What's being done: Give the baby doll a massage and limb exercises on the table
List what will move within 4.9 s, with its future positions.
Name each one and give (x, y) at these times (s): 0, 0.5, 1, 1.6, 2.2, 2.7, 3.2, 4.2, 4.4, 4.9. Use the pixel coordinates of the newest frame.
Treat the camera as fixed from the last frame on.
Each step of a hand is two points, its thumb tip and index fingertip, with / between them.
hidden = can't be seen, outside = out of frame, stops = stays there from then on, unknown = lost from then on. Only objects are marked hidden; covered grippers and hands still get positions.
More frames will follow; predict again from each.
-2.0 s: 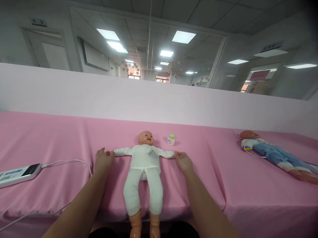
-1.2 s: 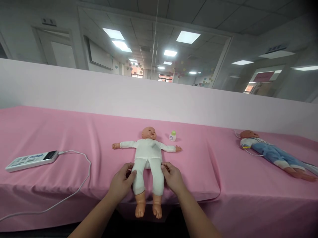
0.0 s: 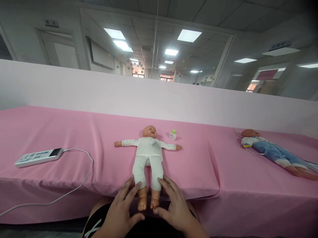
baby doll in white outfit: (149, 154) (148, 153) (148, 152) (146, 156) (146, 155) (146, 156) (142, 157) (145, 156) stops
left hand: (140, 214)/(139, 184) (134, 203)/(137, 186) (122, 195)/(125, 181) (118, 201)/(125, 190) (136, 169)/(139, 161) unknown
right hand: (155, 210)/(160, 179) (156, 202)/(159, 174) (172, 141)/(173, 142) (165, 141)/(165, 140) (154, 154)/(149, 148) (171, 146)/(172, 147) (149, 154)/(143, 150) (164, 143)/(165, 140) (149, 154)/(144, 151) (168, 145)/(168, 144)

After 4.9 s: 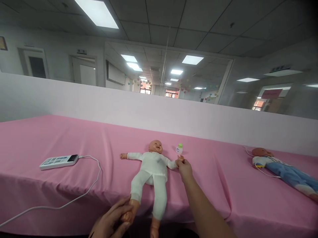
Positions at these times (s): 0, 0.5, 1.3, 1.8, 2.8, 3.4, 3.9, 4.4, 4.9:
left hand: (127, 220)/(133, 206) (130, 213)/(137, 201) (125, 220)/(132, 206) (134, 201)/(141, 191) (127, 218)/(133, 203) (146, 185)/(150, 178) (130, 224)/(136, 214) (126, 202)/(127, 201) (129, 160)/(123, 157)
right hand: (176, 159)/(176, 158) (173, 156)/(173, 153) (178, 158)/(179, 158) (173, 155)/(174, 153) (181, 156)/(183, 157) (156, 163)/(155, 160) unknown

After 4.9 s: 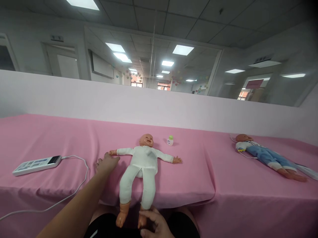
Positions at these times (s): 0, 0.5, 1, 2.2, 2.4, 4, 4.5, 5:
left hand: (119, 157)/(112, 155) (117, 145)/(108, 144) (133, 144)/(133, 143) (131, 145)/(131, 145) (143, 150)/(145, 148) (142, 155)/(144, 150) (128, 150)/(124, 151) unknown
right hand: outside/(140, 214) (147, 226)/(150, 199) (152, 174)/(154, 159) (152, 203)/(149, 181) (150, 176)/(151, 160) (151, 181)/(152, 164) (157, 222)/(154, 196) (156, 218)/(153, 193)

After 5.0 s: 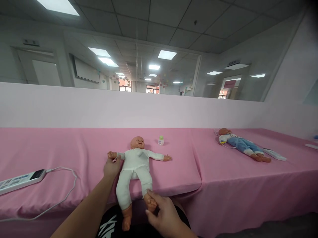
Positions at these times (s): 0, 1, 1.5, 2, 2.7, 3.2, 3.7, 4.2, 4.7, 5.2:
baby doll in white outfit: (136, 165) (136, 165) (130, 165) (132, 166) (134, 166) (138, 166) (138, 163) stops
right hand: (149, 213)/(146, 191) (138, 166)/(137, 155) (143, 194)/(143, 178) (145, 199)/(144, 183) (147, 189)/(147, 174) (154, 219)/(149, 199) (147, 181)/(147, 166) (147, 179)/(147, 165) (153, 213)/(151, 194) (144, 174)/(145, 161)

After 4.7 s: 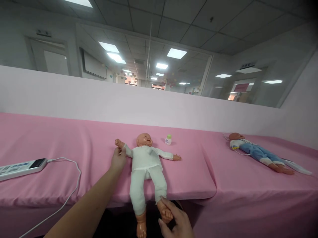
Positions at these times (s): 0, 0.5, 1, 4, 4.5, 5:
left hand: (125, 148)/(125, 147) (137, 156)/(137, 150) (120, 152)/(108, 148) (143, 151)/(148, 152) (137, 157)/(137, 155) (144, 174)/(146, 165)
right hand: (162, 220)/(161, 198) (154, 174)/(155, 159) (164, 234)/(162, 210) (157, 152)/(159, 146) (158, 157)/(158, 159) (151, 177)/(150, 165)

